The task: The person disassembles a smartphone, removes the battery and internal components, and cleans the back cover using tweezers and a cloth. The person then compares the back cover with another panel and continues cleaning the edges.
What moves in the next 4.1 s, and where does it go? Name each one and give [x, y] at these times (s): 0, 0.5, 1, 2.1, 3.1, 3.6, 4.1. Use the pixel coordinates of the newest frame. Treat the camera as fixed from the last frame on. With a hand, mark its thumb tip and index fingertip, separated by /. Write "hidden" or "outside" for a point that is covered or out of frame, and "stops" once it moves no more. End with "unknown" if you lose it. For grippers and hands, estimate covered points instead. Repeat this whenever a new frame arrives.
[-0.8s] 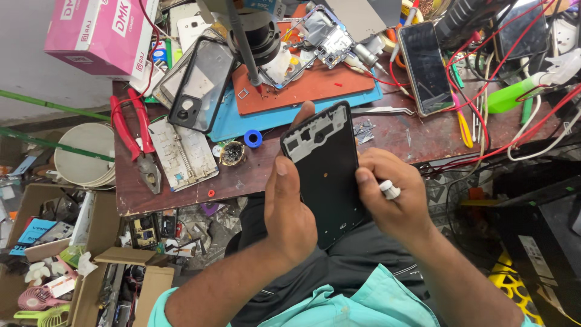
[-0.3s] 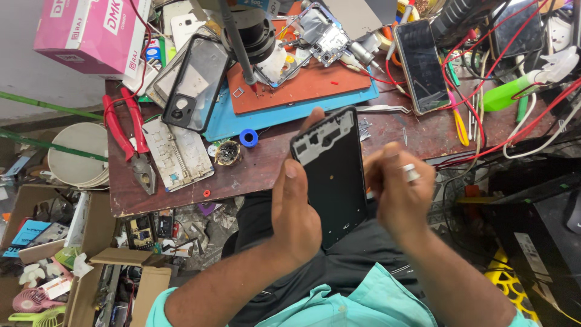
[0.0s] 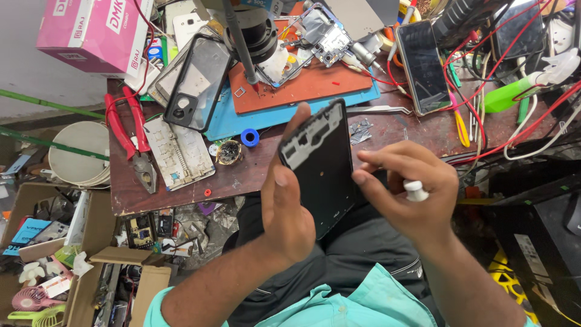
black smartphone with exposed grey top section: [321, 170] [343, 174] [341, 166] [287, 161] [326, 165] [347, 152] [324, 167]
small white-tipped cleaning tool: [415, 191] [393, 189] [393, 190] [351, 173] [408, 181] [373, 178] [431, 147]
left hand: [280, 172]/[306, 115] [307, 182]/[329, 125] [313, 185]/[329, 129] [274, 157]/[247, 142] [284, 159]/[307, 109] [331, 179]/[338, 128] [276, 143]/[315, 102]
right hand: [363, 169]/[368, 153] [374, 160]/[373, 163] [359, 167]/[367, 159] [336, 160]/[336, 164] [363, 160]/[366, 147] [352, 164]/[362, 155] [395, 140]/[404, 140]

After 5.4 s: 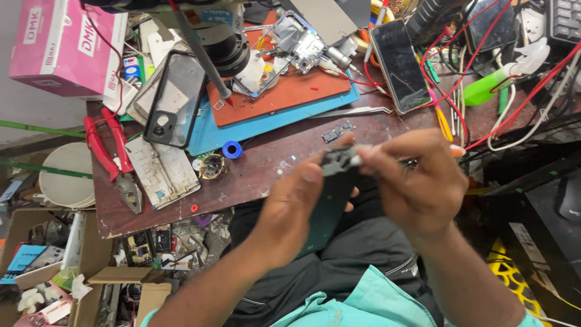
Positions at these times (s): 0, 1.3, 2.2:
black smartphone with exposed grey top section: [331, 198] [340, 190] [295, 170]
small white-tipped cleaning tool: [368, 158] [360, 165] [302, 214]
left hand: [311, 169]/[348, 146] [330, 179]/[355, 143] [248, 183]/[287, 125]
right hand: [368, 159]/[365, 148] [365, 159]/[367, 151] [315, 223]/[306, 208]

